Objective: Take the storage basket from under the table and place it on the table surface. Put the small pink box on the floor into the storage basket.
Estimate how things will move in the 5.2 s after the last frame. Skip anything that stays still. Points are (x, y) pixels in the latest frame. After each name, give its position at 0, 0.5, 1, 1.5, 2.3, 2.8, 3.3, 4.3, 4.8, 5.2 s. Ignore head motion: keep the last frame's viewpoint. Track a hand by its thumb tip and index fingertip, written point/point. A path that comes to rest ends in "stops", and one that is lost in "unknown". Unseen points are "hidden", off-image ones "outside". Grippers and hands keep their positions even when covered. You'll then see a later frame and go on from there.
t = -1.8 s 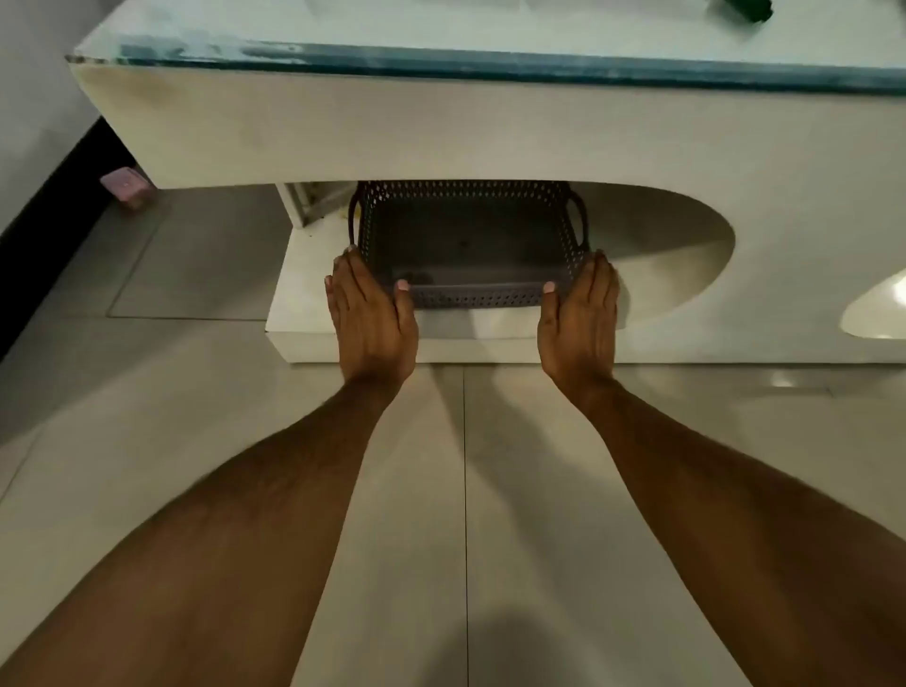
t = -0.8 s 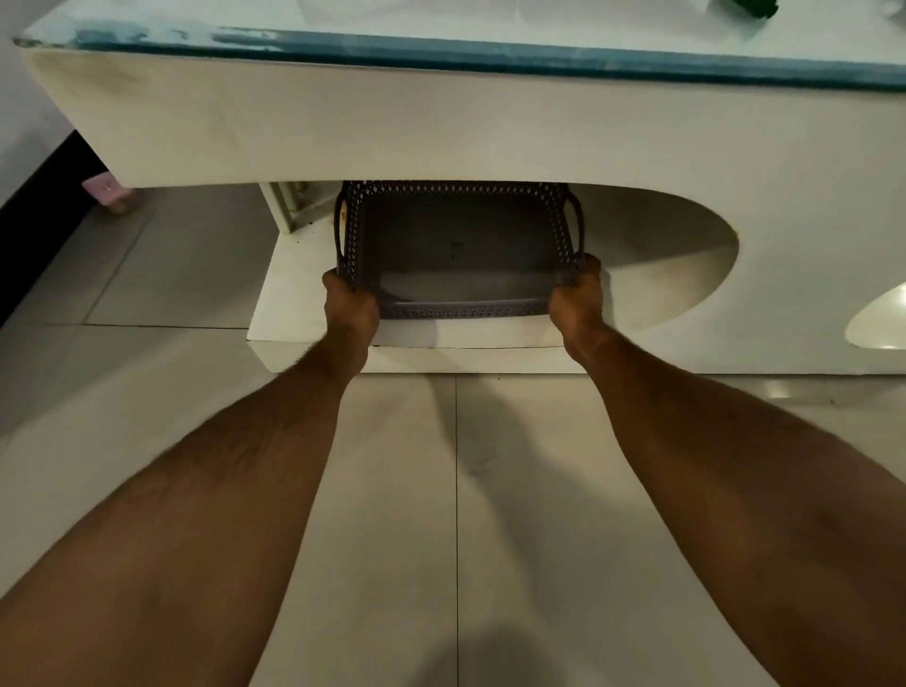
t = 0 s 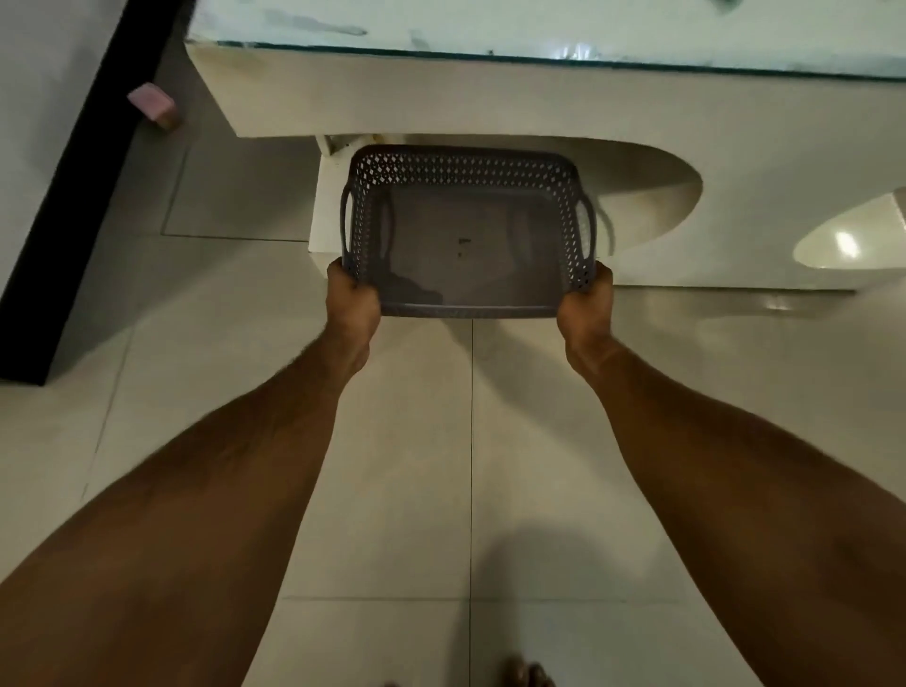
gray perforated storage basket: (466, 235) (472, 287) (510, 36) outside outside outside stops
left hand: (376, 271)/(360, 260) (327, 358)/(305, 328) (224, 130)/(186, 106) outside outside outside outside outside (121, 83)/(110, 79) (149, 96)/(146, 101)
right hand: (567, 280)/(579, 261) (632, 346)/(642, 317) (845, 85)/(831, 57) outside outside outside outside outside (158, 74)/(170, 64) (163, 100)/(165, 96)

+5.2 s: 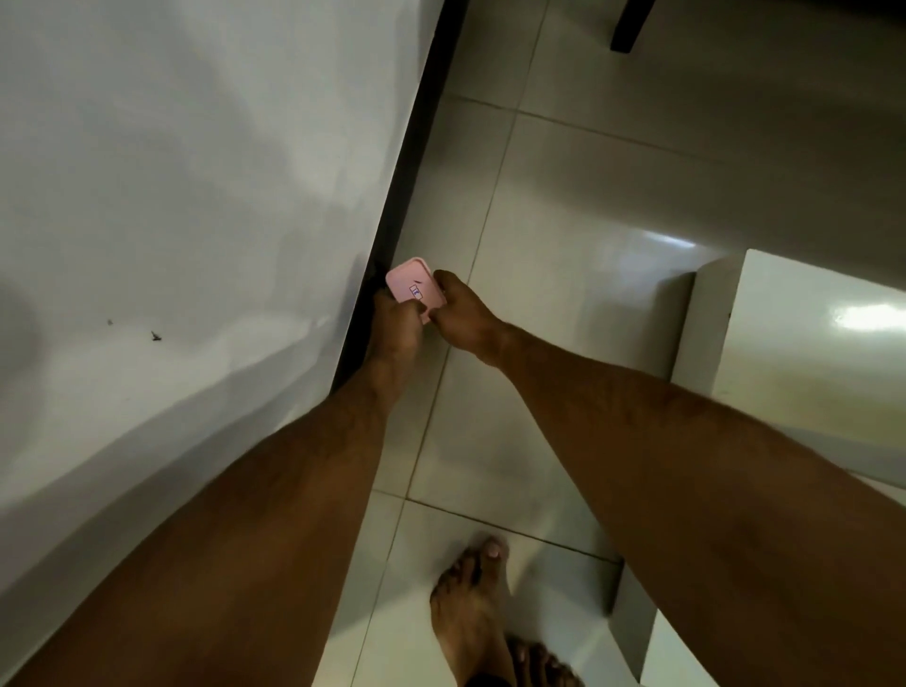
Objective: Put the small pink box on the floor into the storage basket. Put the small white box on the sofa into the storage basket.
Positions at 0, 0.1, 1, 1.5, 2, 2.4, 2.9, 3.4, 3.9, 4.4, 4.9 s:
small pink box: (415, 288) (418, 289) (890, 119) hidden hidden outside outside stops
left hand: (421, 310)/(405, 293) (423, 313)/(408, 291) outside/(892, 34) unknown
right hand: (440, 325)/(434, 294) (438, 326)/(434, 296) outside unknown

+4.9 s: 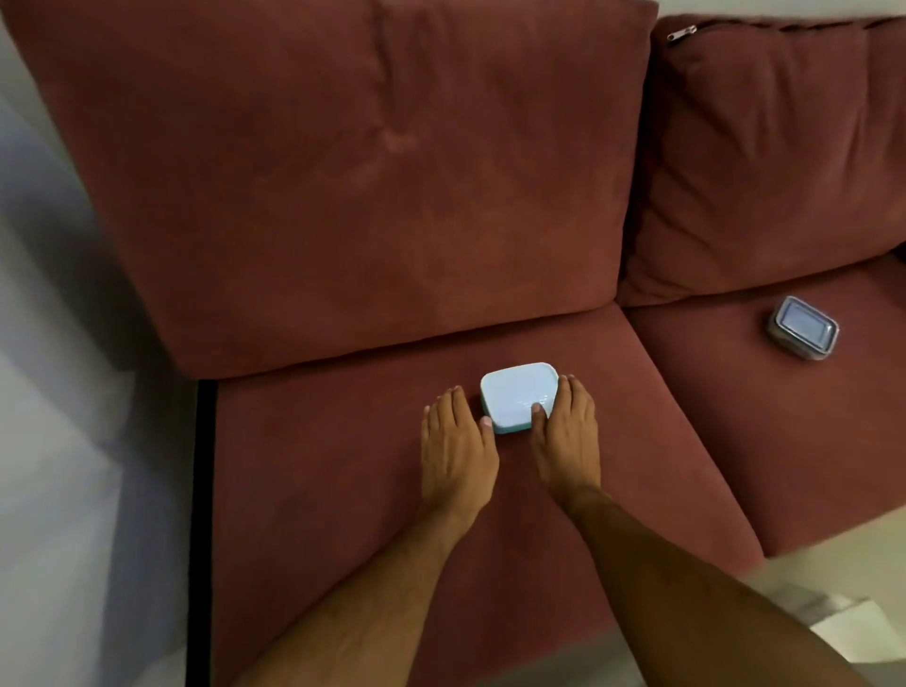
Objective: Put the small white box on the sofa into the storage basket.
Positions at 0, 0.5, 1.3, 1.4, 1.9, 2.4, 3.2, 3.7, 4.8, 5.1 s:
teal box with white lid: (520, 395) (512, 401) (456, 641) outside outside outside outside outside outside outside
left hand: (482, 417)/(456, 387) (492, 407)/(471, 393) (422, 678)/(397, 629) outside outside outside outside outside outside unknown
right hand: (542, 406)/(566, 380) (535, 408)/(554, 383) (486, 660)/(524, 601) outside outside outside outside outside outside unknown

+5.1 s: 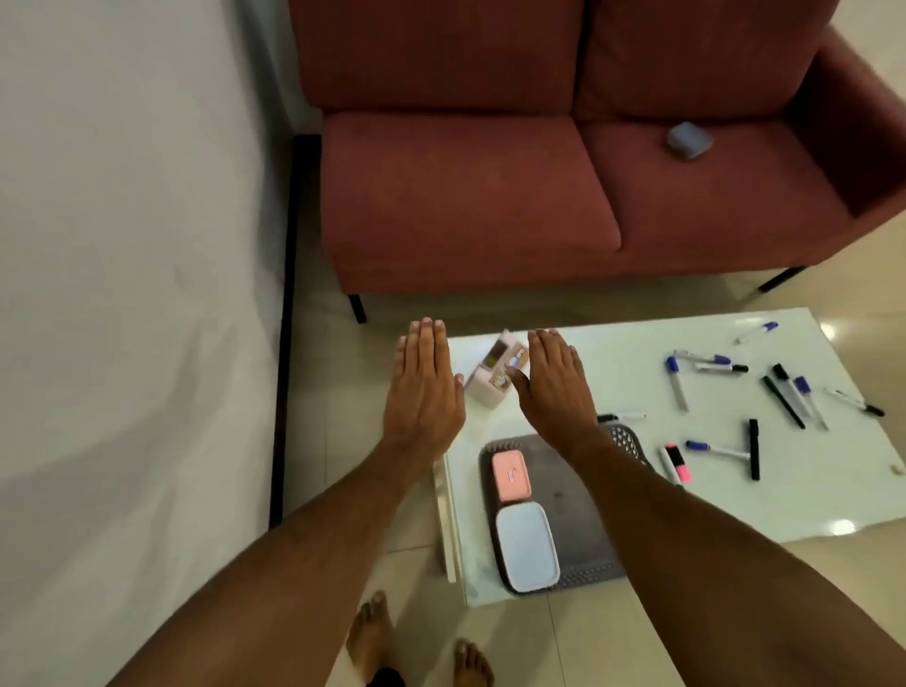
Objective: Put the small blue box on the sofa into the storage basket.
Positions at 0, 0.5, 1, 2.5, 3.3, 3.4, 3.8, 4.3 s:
small blue square box: (689, 139) (689, 139) (689, 139) (689, 139) (691, 141) (692, 142) (696, 146) (692, 170)
left hand: (455, 375)/(430, 327) (384, 169)/(357, 111) (427, 29)/outside (663, 44)/(663, 22) (685, 132)/(674, 126) (687, 137)/(677, 130) (692, 140)/(682, 132) (685, 162)/(680, 154)
right hand: (514, 367)/(535, 334) (474, 196)/(507, 170) (508, 68)/(540, 52) (697, 65)/(720, 70) (693, 146)/(706, 153) (693, 148)/(707, 153) (698, 155)/(714, 158) (690, 181)/(711, 185)

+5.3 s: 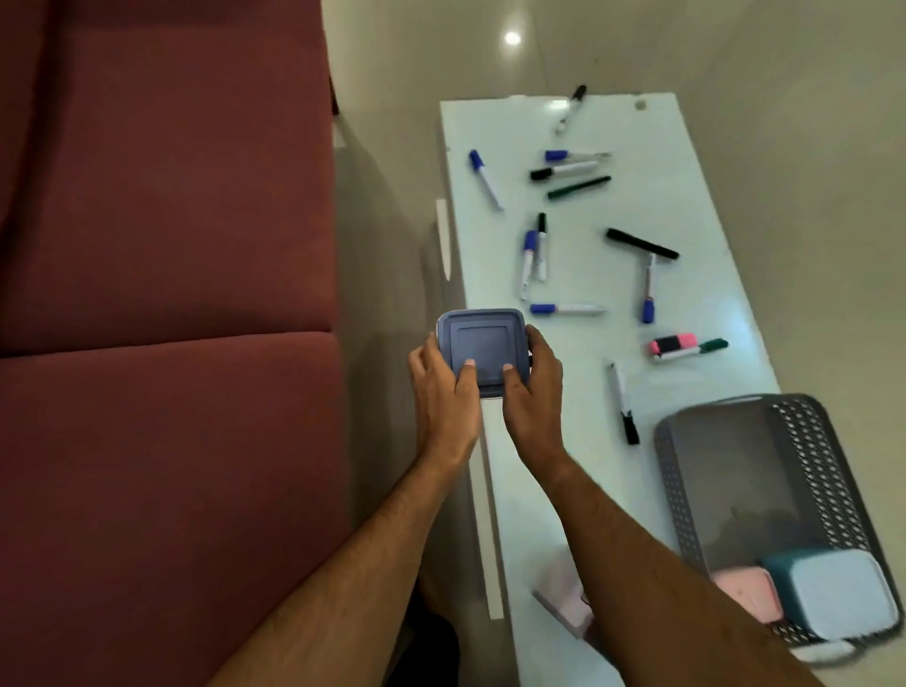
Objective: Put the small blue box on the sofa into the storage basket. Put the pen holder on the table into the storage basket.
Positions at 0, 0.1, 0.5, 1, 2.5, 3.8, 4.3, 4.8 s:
small blue square box: (484, 348) (514, 360) (705, 441) (794, 492) (779, 492) (790, 504) stops
pale pink pen holder: (569, 595) (569, 595) (569, 595) (569, 595) (569, 595) (595, 610) (620, 548) (729, 491)
left hand: (465, 356)/(433, 331) (498, 368)/(465, 343) (698, 455)/(667, 422) (777, 519)/(774, 488) (753, 495)/(729, 460) (604, 575)/(599, 550) (619, 502)/(624, 507) (686, 472)/(707, 481)
right hand: (510, 366)/(527, 328) (545, 381)/(562, 341) (742, 473)/(761, 428) (844, 529)/(851, 488) (798, 503)/(807, 467) (639, 615)/(650, 586) (684, 566)/(695, 524) (786, 476)/(763, 421)

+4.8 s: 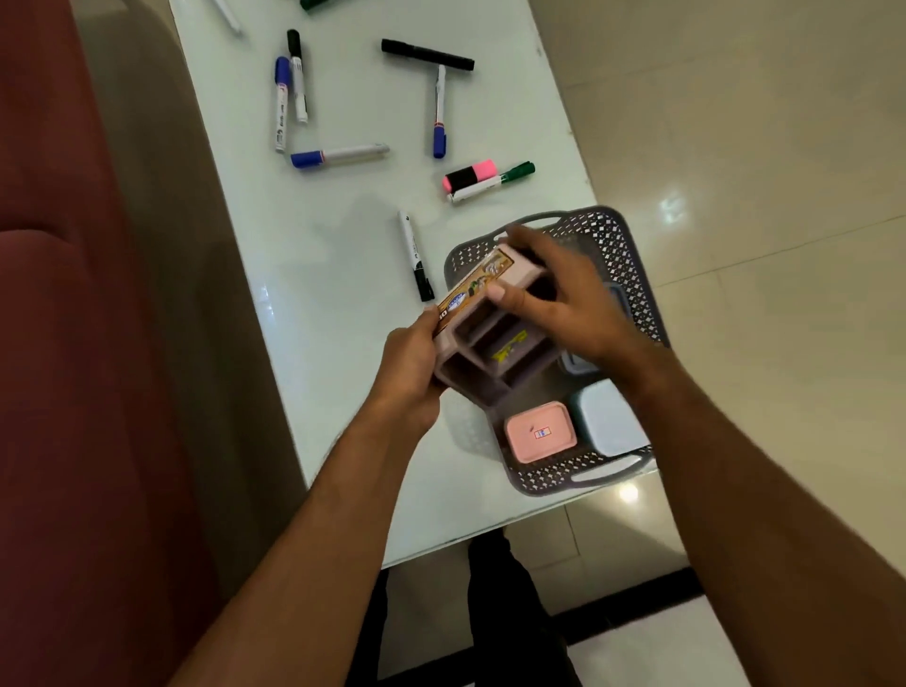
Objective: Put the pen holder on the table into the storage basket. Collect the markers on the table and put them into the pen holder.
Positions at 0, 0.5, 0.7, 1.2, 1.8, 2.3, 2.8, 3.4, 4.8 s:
pale pink pen holder: (495, 326) (523, 303) (529, 312) (518, 321) (512, 322) (504, 327) (501, 330) (504, 335) (518, 302)
white marker with black cap: (415, 256) (415, 256) (415, 256) (415, 256) (415, 256) (415, 256) (415, 256) (415, 256) (343, 142)
all-black marker: (428, 55) (428, 55) (428, 55) (428, 55) (428, 55) (428, 55) (428, 55) (428, 55) (429, 80)
left hand: (435, 311)/(464, 317) (482, 304)/(507, 326) (520, 321)/(518, 315) (494, 335)/(504, 329) (501, 337)/(505, 329) (515, 336)/(509, 340) (508, 347)/(504, 340) (505, 335)/(497, 350) (357, 156)/(338, 112)
right hand: (490, 285)/(506, 234) (493, 275)/(503, 240) (496, 291)/(505, 262) (472, 318)/(478, 282) (488, 310)/(470, 288) (484, 308)/(481, 289) (485, 307)/(475, 293) (481, 304)/(476, 279) (433, 103)/(411, 105)

